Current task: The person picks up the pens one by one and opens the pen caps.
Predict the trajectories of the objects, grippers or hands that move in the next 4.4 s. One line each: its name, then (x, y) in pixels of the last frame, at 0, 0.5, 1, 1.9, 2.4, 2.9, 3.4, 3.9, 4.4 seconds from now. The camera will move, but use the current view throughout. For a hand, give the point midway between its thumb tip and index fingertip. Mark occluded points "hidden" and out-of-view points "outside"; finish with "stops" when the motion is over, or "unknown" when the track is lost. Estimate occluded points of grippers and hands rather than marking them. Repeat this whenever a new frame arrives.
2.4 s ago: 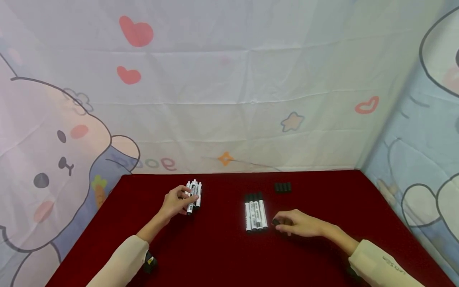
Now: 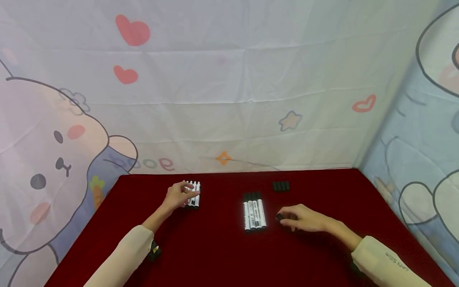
black pen cap: (280, 217) (285, 208) (292, 198) (291, 186) stops
white marker pen: (246, 216) (246, 216) (246, 216) (246, 216) (246, 216) (240, 219) (231, 222) (226, 218) (234, 219)
black pen cap: (245, 198) (245, 198) (245, 198) (245, 198) (246, 198) (242, 202) (240, 205) (242, 202) (256, 212)
left hand: (197, 188) (212, 194) (226, 202) (243, 204) (244, 205) (238, 208) (232, 213) (229, 208) (237, 211)
right hand: (275, 216) (280, 206) (285, 195) (287, 181) (287, 182) (292, 183) (290, 187) (281, 191) (266, 200)

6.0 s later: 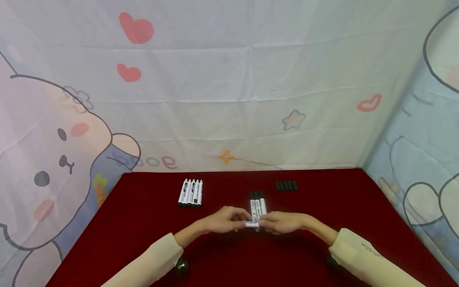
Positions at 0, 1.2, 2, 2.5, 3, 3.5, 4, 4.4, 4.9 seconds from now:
white marker pen: (245, 224) (228, 209) (231, 216) (227, 214) (219, 212) (204, 208) (188, 205) (180, 200) (177, 190)
left hand: (246, 218) (230, 208) (233, 210) (230, 208) (222, 205) (208, 201) (194, 196) (185, 192) (182, 185)

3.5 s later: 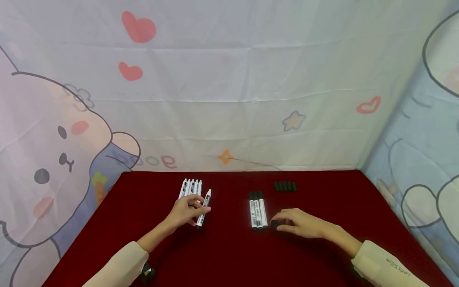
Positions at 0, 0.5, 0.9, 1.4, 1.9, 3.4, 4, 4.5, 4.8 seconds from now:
white marker pen: (204, 208) (187, 204) (179, 199) (176, 190) (179, 192) hidden (178, 193) stops
black pen cap: (275, 224) (275, 223) (276, 224) (276, 224) (277, 225) (286, 219) (299, 199) (301, 185) (299, 186)
left hand: (207, 201) (193, 196) (185, 192) (181, 184) (182, 185) (203, 188) (226, 199) (239, 202) (244, 203)
right hand: (269, 220) (269, 221) (270, 222) (270, 222) (271, 223) (280, 217) (291, 198) (295, 185) (293, 183)

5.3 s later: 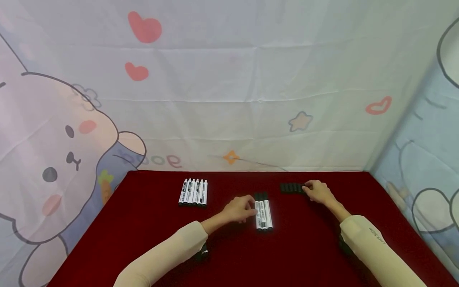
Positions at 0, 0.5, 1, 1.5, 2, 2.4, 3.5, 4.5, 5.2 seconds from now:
white marker pen: (257, 215) (258, 215) (248, 217) (233, 217) (236, 215) (242, 220) (248, 225) (226, 217) (227, 219)
black pen cap: (256, 197) (256, 197) (256, 199) (246, 205) (257, 205) (266, 215) hidden (303, 208) (289, 220)
left hand: (253, 204) (253, 205) (248, 209) (235, 211) (238, 210) (243, 215) (251, 223) (227, 214) (229, 215)
right hand: (298, 184) (300, 183) (296, 191) (290, 199) (279, 204) (267, 211) (262, 228) (297, 209) (281, 220)

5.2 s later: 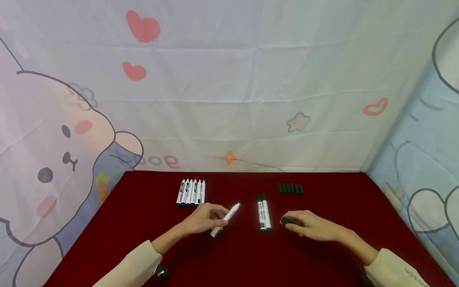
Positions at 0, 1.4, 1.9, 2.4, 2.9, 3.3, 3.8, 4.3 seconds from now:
white marker pen: (225, 220) (202, 207) (185, 203) (175, 193) (175, 190) (176, 190) (177, 192) hidden
black pen cap: (287, 220) (285, 227) (285, 229) (285, 230) (286, 230) (287, 231) (288, 229) (289, 225)
left hand: (227, 215) (206, 201) (190, 195) (181, 187) (180, 185) (181, 186) (179, 183) (190, 185)
right hand: (279, 220) (277, 226) (278, 228) (279, 229) (280, 229) (280, 228) (281, 227) (283, 223)

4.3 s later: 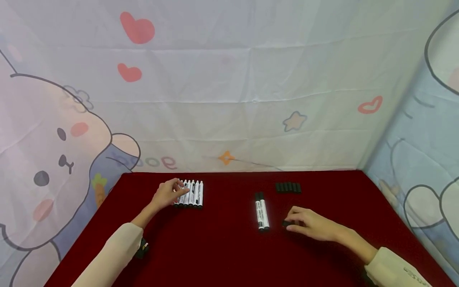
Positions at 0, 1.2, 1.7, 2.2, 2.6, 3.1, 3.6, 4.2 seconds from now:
black pen cap: (286, 224) (307, 198) (308, 186) (303, 185) stops
white marker pen with black cap: (259, 212) (259, 212) (259, 212) (259, 212) (259, 212) (258, 212) (247, 218) (241, 218)
left hand: (187, 186) (234, 206) (248, 209) (254, 204) (255, 204) (254, 204) (245, 211) (235, 210)
right hand: (281, 221) (299, 196) (300, 185) (297, 182) (296, 183) (301, 183) (294, 191) (277, 207)

